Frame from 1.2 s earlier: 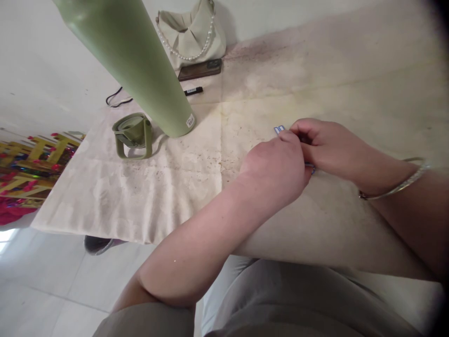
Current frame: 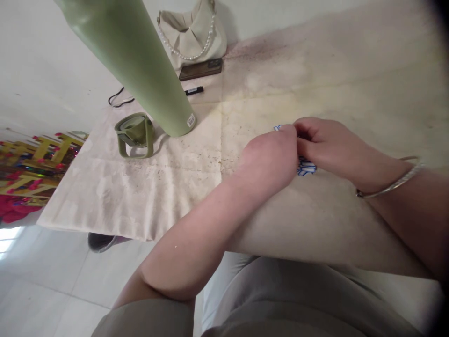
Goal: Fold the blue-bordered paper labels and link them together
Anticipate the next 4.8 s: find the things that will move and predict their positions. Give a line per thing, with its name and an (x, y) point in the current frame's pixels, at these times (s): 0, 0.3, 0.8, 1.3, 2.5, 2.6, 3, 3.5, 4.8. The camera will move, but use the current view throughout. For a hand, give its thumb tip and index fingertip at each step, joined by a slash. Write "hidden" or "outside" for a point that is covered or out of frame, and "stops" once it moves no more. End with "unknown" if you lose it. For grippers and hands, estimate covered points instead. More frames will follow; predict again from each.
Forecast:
folded blue-bordered paper label strip: (279, 128) (288, 134) (285, 127) (285, 124) (283, 128) (283, 129) (284, 128) (285, 126) (278, 131)
left hand: (284, 150)/(289, 144) (280, 145)/(284, 143) (279, 139)/(281, 143) (283, 133)/(281, 140) (278, 139)/(281, 142) (278, 140)/(281, 142) (278, 139)/(281, 142) (281, 143)/(283, 141) (298, 160)/(290, 145)
right hand: (287, 142)/(288, 146) (284, 138)/(292, 147) (284, 132)/(294, 145) (283, 128)/(289, 143) (284, 135)/(290, 146) (285, 135)/(292, 147) (285, 135)/(294, 147) (284, 135)/(293, 147) (289, 144)/(292, 150)

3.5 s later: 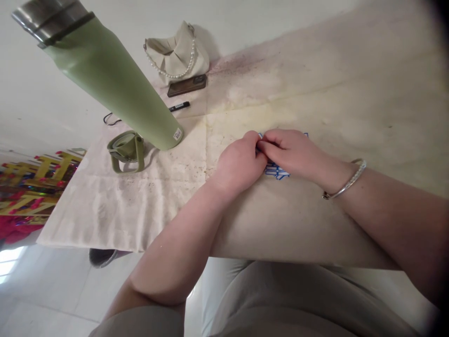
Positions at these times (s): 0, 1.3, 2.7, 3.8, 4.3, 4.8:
left hand: (257, 152)/(260, 150) (273, 166)/(266, 153) (257, 154)/(265, 146) (257, 155)/(265, 146) (264, 161)/(265, 150) (265, 165)/(264, 154)
right hand: (260, 144)/(269, 155) (265, 152)/(268, 158) (261, 146)/(263, 154) (261, 147)/(264, 153) (261, 149)/(266, 153) (262, 151)/(269, 156)

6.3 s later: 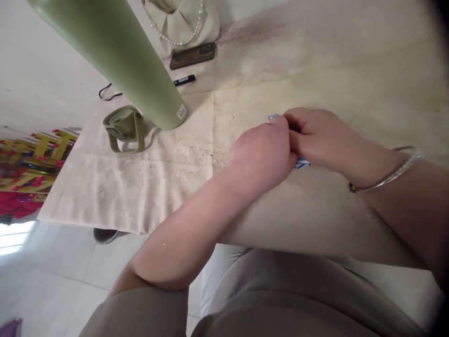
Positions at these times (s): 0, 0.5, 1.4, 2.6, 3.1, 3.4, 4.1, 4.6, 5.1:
folded blue-bordered paper label strip: (274, 117) (272, 119) (271, 121) (269, 124) (274, 119) (277, 116) (276, 123) (278, 104) (280, 106)
left hand: (284, 149)/(282, 137) (284, 148)/(282, 137) (284, 155)/(285, 138) (289, 160)/(290, 143) (274, 144)/(278, 133) (268, 137)/(276, 129) (266, 126)/(270, 117) (287, 103)/(280, 116) (284, 108)/(277, 124)
right hand: (279, 135)/(287, 140) (278, 136)/(286, 143) (277, 141)/(282, 145) (275, 144)/(288, 149) (276, 132)/(277, 140) (272, 129)/(277, 140) (276, 126)/(267, 128) (288, 103)/(280, 105) (283, 106)/(275, 111)

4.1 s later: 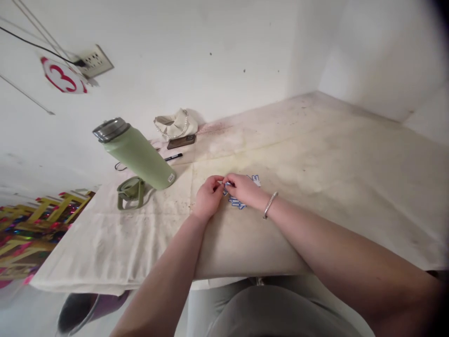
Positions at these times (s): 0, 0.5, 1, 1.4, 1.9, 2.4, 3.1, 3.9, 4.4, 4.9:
folded blue-bordered paper label strip: (227, 184) (227, 174) (228, 175) (226, 176) (225, 177) (229, 176) stops
left hand: (222, 187)/(224, 180) (229, 174)/(229, 180) (229, 177)/(228, 185) (228, 177)/(227, 186) (227, 180)/(228, 185) (240, 186)/(231, 176) (240, 192)/(234, 176) stops
right hand: (227, 186)/(223, 187) (231, 173)/(229, 174) (230, 175)/(227, 177) (229, 175)/(227, 177) (229, 175)/(226, 177) (231, 173)/(229, 175) stops

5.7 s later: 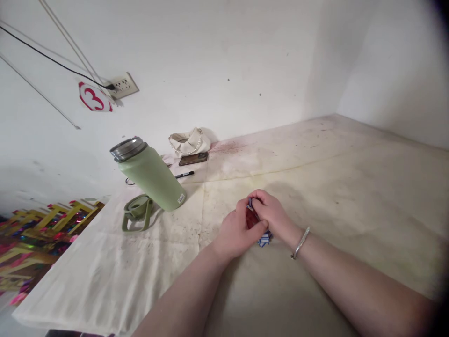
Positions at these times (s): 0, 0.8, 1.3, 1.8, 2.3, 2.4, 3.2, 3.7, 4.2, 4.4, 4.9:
left hand: (265, 224)/(253, 203) (266, 223)/(256, 205) (266, 223)/(256, 203) (266, 224)/(256, 203) (267, 225)/(255, 204) (267, 225)/(255, 205) (267, 227)/(255, 207) (267, 227)/(254, 206) (267, 227)/(254, 208) (267, 229)/(252, 209) (275, 242)/(252, 209)

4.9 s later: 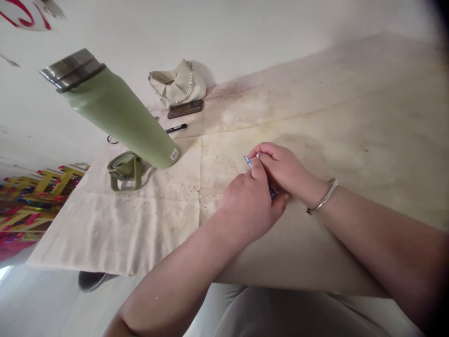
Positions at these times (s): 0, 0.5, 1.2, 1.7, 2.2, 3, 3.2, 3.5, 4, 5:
folded blue-bordered paper label strip: (248, 160) (257, 155) (250, 155) (246, 157) (245, 156) (246, 157) (248, 157) (249, 158) (250, 161) (252, 168)
left hand: (285, 195)/(258, 161) (266, 176)/(263, 164) (254, 155)/(255, 154) (249, 160)/(254, 152) (250, 161)/(253, 151) (249, 162)/(254, 155) (251, 164)/(254, 156) (251, 166)/(255, 157) (252, 166)/(256, 158) (256, 174)/(259, 163)
right hand: (259, 156)/(250, 161) (260, 155)/(252, 159) (254, 158)/(248, 160) (252, 156)/(246, 158) (251, 155)/(247, 158) (250, 156)/(247, 161) (252, 156)/(248, 162) stops

